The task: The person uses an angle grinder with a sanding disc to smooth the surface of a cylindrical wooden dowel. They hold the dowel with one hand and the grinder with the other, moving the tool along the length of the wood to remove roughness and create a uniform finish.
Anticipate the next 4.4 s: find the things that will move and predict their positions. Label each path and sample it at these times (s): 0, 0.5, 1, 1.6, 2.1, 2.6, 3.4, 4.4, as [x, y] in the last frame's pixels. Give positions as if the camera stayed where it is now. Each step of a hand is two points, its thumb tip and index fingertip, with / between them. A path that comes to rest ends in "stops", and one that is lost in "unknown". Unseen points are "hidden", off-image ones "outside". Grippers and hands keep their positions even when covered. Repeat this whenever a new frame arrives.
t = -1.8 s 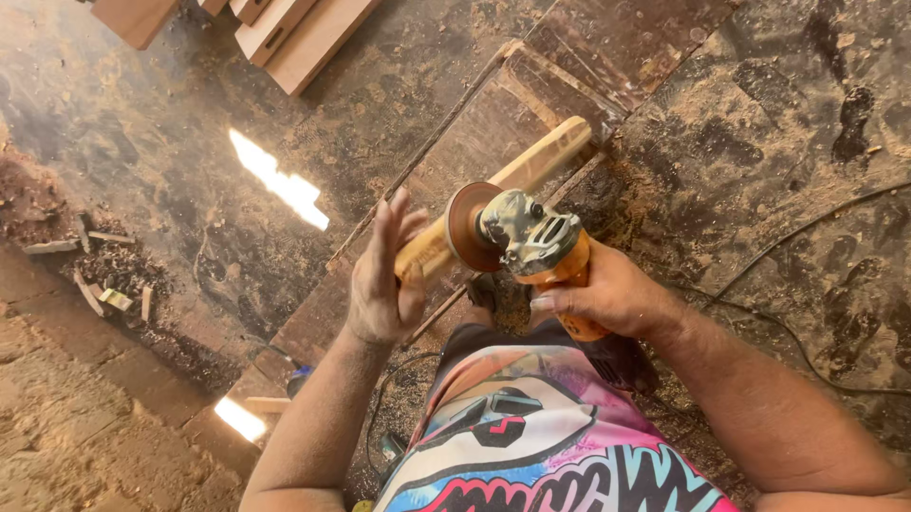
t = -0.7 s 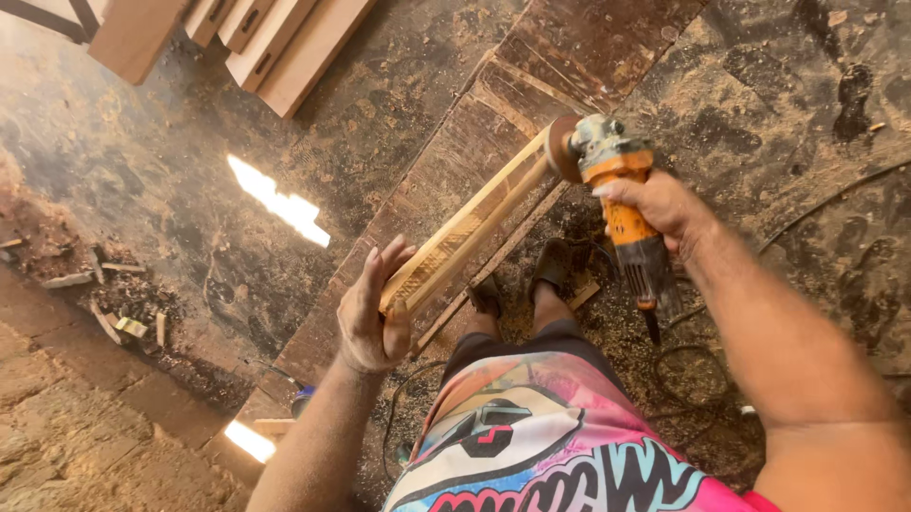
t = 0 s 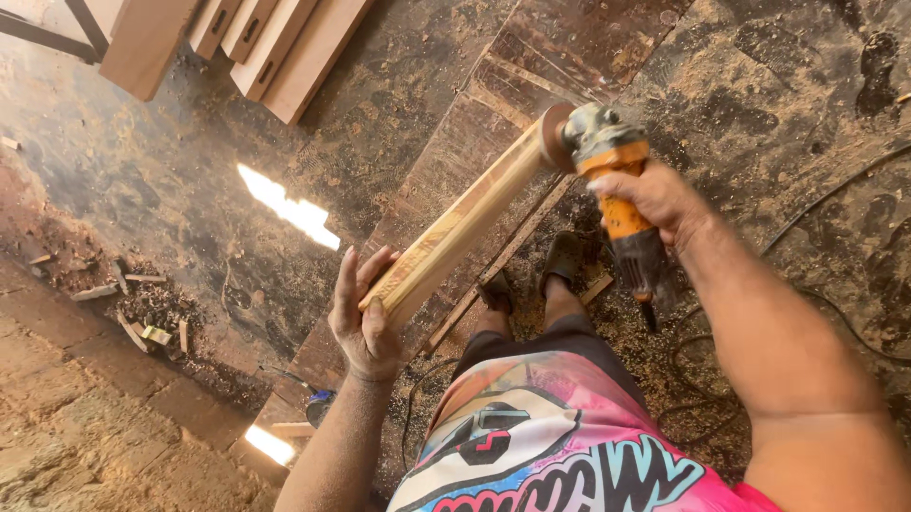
light wooden dowel: [463, 213] [456, 216] [458, 215] [443, 223] [449, 200] [449, 208] [460, 207] [456, 216]
orange angle grinder with sanding disc: [616, 195] [576, 224] [527, 273] [599, 194] [590, 206] [577, 211] [606, 196] [544, 260]
left hand: [373, 299]/[347, 248] [360, 286]/[332, 240] [363, 285]/[332, 236] [399, 290]/[345, 215] [398, 278]/[369, 251] [394, 292]/[370, 250] [390, 289]/[378, 249] [380, 293]/[383, 258]
right hand: [594, 188]/[592, 174] [555, 234]/[547, 207] [506, 306]/[501, 257] [580, 192]/[576, 174] [574, 209]/[567, 192] [555, 213]/[551, 192] [586, 194]/[584, 184] [527, 279]/[520, 237]

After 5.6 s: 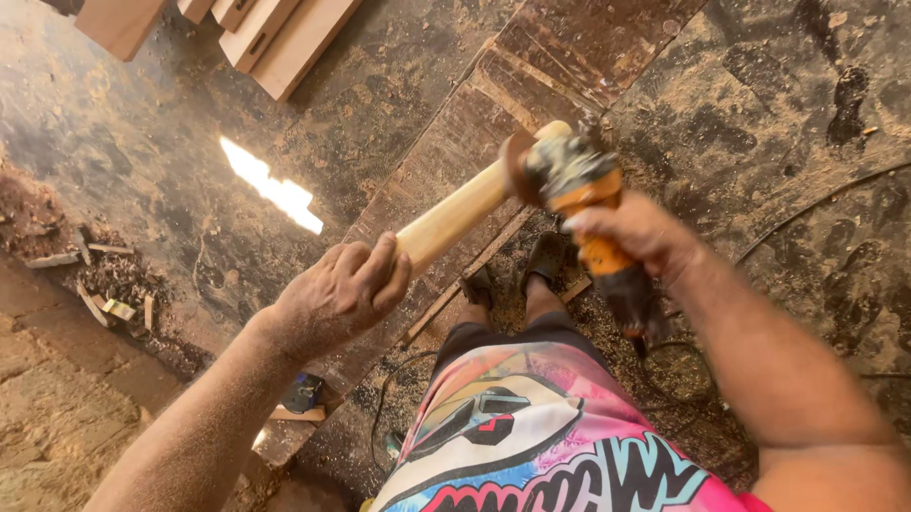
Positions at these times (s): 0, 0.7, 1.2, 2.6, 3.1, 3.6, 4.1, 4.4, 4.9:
light wooden dowel: [470, 205] [470, 191] [471, 194] [471, 203] [482, 203] [460, 206] [455, 199] [453, 203] [446, 212]
orange angle grinder with sanding disc: [592, 220] [557, 231] [606, 186] [585, 209] [630, 182] [550, 235] [537, 240] [589, 186] [530, 233]
left hand: [374, 276]/[396, 251] [396, 289]/[396, 239] [400, 307]/[393, 252] [404, 310]/[387, 264] [407, 319]/[391, 271] [405, 303]/[380, 263] [407, 299]/[383, 264] [410, 303]/[387, 273] [396, 311]/[383, 284]
right hand: [574, 228]/[567, 210] [538, 253]/[530, 216] [586, 186]/[582, 170] [564, 219]/[557, 190] [605, 176]/[604, 161] [527, 260]/[528, 214] [513, 275]/[514, 219] [561, 198]/[562, 164] [507, 256]/[513, 217]

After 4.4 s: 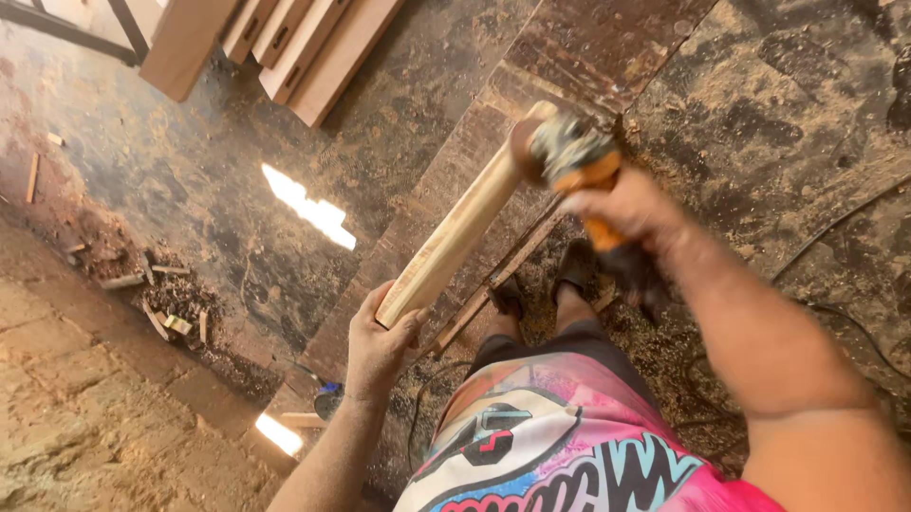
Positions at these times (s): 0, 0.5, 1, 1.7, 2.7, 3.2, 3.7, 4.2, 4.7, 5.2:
light wooden dowel: [464, 218] [458, 226] [477, 218] [483, 229] [514, 247] [510, 280] [509, 286] [508, 279] stops
orange angle grinder with sanding disc: [594, 196] [538, 243] [678, 224] [617, 252] [620, 232] [556, 257] [560, 252] [560, 225] [563, 235] [549, 252]
left hand: [425, 314]/[404, 286] [412, 321]/[400, 297] [410, 305]/[415, 302] [447, 304]/[430, 271] [494, 345]/[488, 312] [510, 382]/[495, 362] [509, 382]/[496, 368] [511, 384]/[500, 370] [509, 385]/[500, 372] [503, 384]/[497, 368]
right hand: [566, 209]/[568, 176] [516, 266]/[522, 229] [668, 227]/[661, 188] [593, 263]/[597, 235] [596, 251]/[599, 217] [545, 284]/[553, 241] [545, 281]/[554, 240] [541, 258]/[553, 217] [547, 261]/[555, 221] [540, 283]/[541, 240]

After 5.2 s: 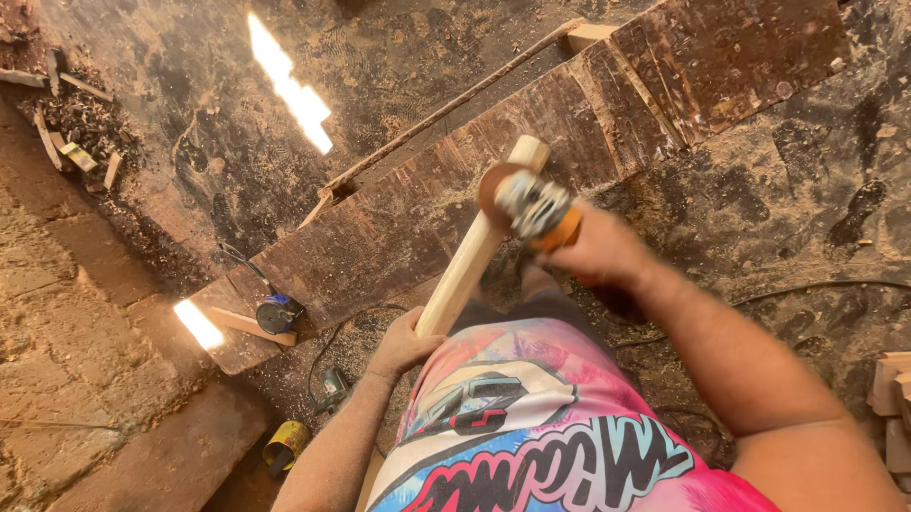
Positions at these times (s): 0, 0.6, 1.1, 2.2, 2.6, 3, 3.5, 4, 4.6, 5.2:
orange angle grinder with sanding disc: [559, 235] [565, 250] [598, 214] [559, 257] [556, 260] [553, 265] [544, 288] [594, 216] [611, 202] [622, 191]
right hand: [543, 261]/[551, 220] [549, 278]/[555, 236] [568, 241]/[581, 205] [550, 281]/[560, 238] [543, 284]/[556, 238] [541, 285]/[550, 236] [534, 308]/[546, 266] [568, 246]/[577, 208] [580, 222]/[585, 186] [589, 211]/[599, 177]

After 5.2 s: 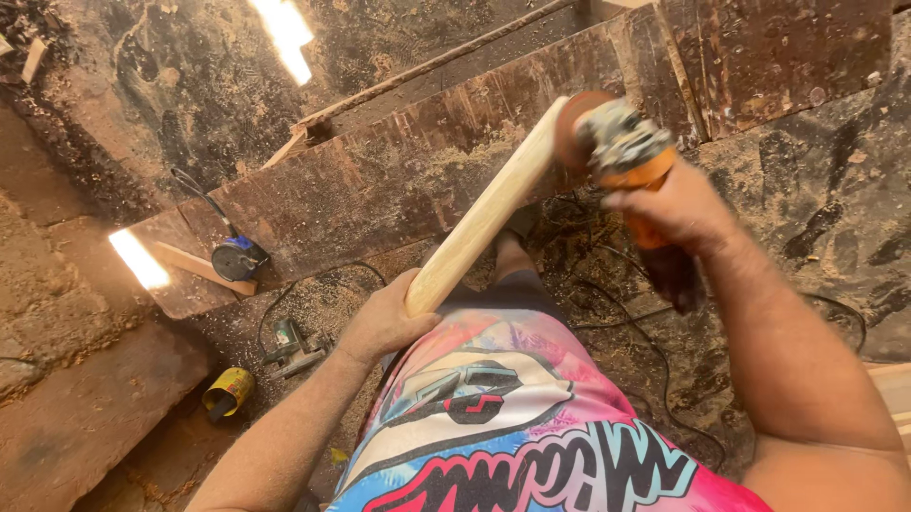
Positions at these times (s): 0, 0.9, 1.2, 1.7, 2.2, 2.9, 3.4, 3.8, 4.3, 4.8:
light wooden dowel: [494, 206] [495, 216] [496, 219] [493, 219] [493, 221] [494, 217] [489, 223] [490, 220] [482, 222] [473, 228]
orange angle grinder with sanding disc: [642, 188] [619, 208] [562, 259] [580, 234] [597, 229] [579, 240] [560, 257] [566, 253] [572, 246] [598, 220]
left hand: [436, 320]/[427, 280] [443, 314]/[421, 283] [446, 308]/[420, 286] [440, 305]/[413, 294] [436, 303]/[416, 290] [434, 308]/[416, 291] [439, 312]/[421, 290] [439, 316]/[418, 298] stops
right hand: [606, 204]/[619, 168] [587, 223]/[597, 190] [550, 279]/[564, 232] [560, 257]/[575, 216] [572, 251]/[585, 214] [557, 269]/[571, 223] [546, 277]/[568, 234] [555, 271]/[569, 234] [559, 267]/[575, 230] [573, 239]/[591, 202]

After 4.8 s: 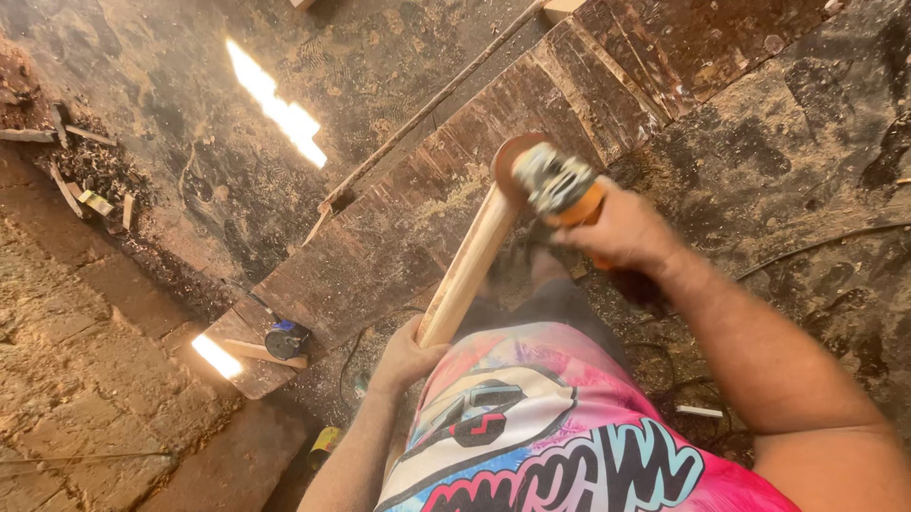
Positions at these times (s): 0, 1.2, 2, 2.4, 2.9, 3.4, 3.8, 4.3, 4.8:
light wooden dowel: [478, 246] [499, 219] [499, 215] [497, 221] [502, 227] stops
orange angle grinder with sanding disc: [581, 215] [624, 187] [613, 204] [613, 214] [588, 228] [549, 283] [647, 178] [631, 192] [600, 231]
left hand: [449, 347]/[438, 323] [459, 330]/[445, 302] [451, 327]/[448, 294] [445, 326]/[444, 292] [450, 332]/[447, 306] [457, 331]/[442, 301] [460, 332]/[442, 294] [468, 331]/[456, 305] [470, 329]/[452, 304]
right hand: [557, 239]/[573, 198] [593, 204]/[605, 169] [584, 227]/[587, 191] [583, 236]/[595, 203] [564, 257]/[579, 210] [545, 309]/[555, 257] [615, 191]/[626, 164] [597, 215]/[606, 179] [575, 262]/[582, 217]

